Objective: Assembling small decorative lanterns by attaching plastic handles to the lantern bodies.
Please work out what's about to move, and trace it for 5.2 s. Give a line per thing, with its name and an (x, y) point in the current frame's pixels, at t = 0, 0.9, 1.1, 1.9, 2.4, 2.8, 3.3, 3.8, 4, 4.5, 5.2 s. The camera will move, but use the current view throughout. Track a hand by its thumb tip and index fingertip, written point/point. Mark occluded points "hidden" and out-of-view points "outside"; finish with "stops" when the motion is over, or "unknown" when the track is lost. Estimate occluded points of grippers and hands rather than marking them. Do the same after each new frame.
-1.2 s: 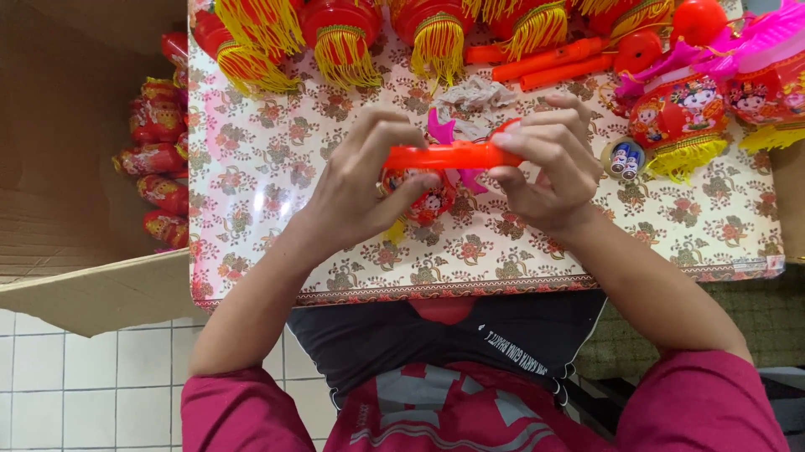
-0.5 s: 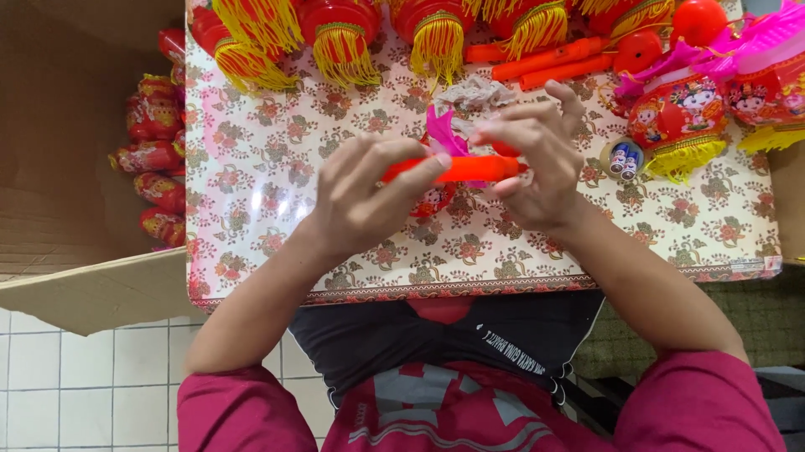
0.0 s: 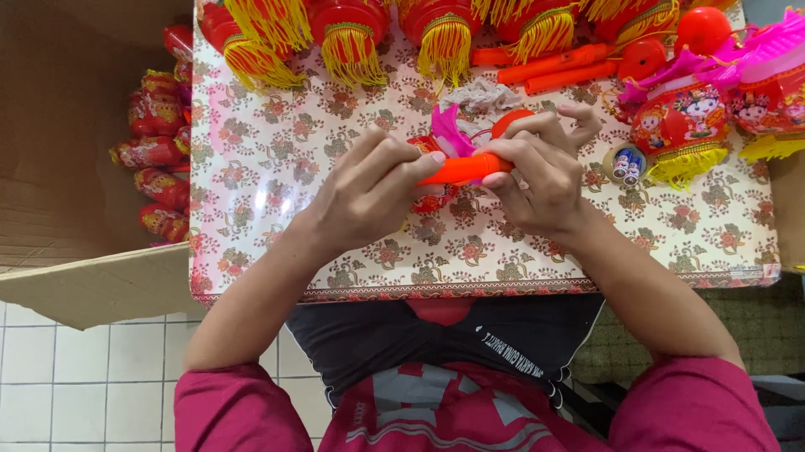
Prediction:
red lantern with pink roof and attached stick handle: (440, 178) (419, 145) (372, 103) (414, 116) (410, 119) (422, 117) (423, 113) (445, 141) (456, 140) stops
crumpled grey-white wiping cloth: (481, 102) (481, 102) (460, 111) hidden hidden (492, 139) (538, 128) (446, 170) hidden hidden hidden
left hand: (445, 187)/(443, 165) (405, 131)/(388, 107) (324, 82)/(324, 61) (376, 109)/(358, 96) (377, 108)/(359, 96) (394, 112)/(372, 102) (399, 112)/(381, 110) (432, 149)/(416, 137) (424, 145)/(411, 137) (442, 161)/(428, 142) (441, 161)/(422, 140)
right hand: (482, 186)/(474, 148) (560, 105)/(552, 83) (474, 131)/(476, 98) (437, 170)/(444, 145) (461, 146)/(480, 137) (467, 136)/(477, 137) (523, 110)/(528, 132) (454, 172)/(430, 124) (443, 185)/(409, 167) (444, 198)/(415, 192) (447, 221)/(422, 176)

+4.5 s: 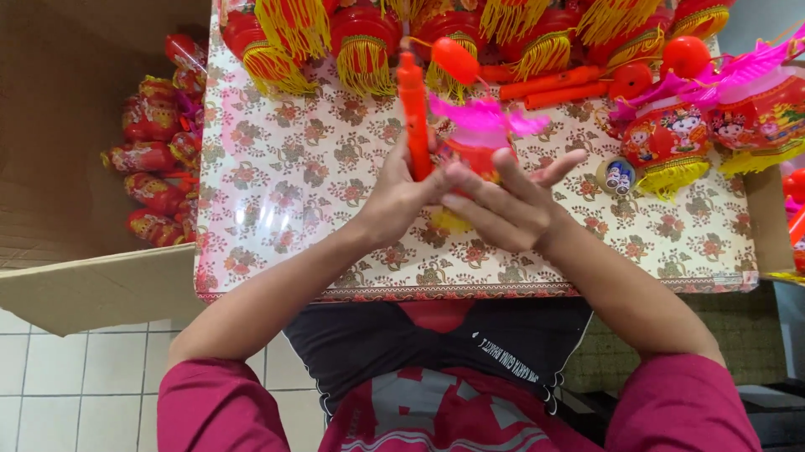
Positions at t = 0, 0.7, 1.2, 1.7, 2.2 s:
red lantern with pink roof and attached stick handle: (473, 151) (474, 148) (485, 153) (487, 166) (491, 173)
left hand: (461, 166)/(445, 148) (461, 165)/(441, 146) (468, 172)/(459, 147) (466, 185)/(468, 153) (474, 214)/(474, 145)
right hand: (463, 200)/(435, 193) (463, 223)/(438, 181) (469, 244)/(450, 168) (480, 243)/(456, 199) (491, 251)/(461, 216)

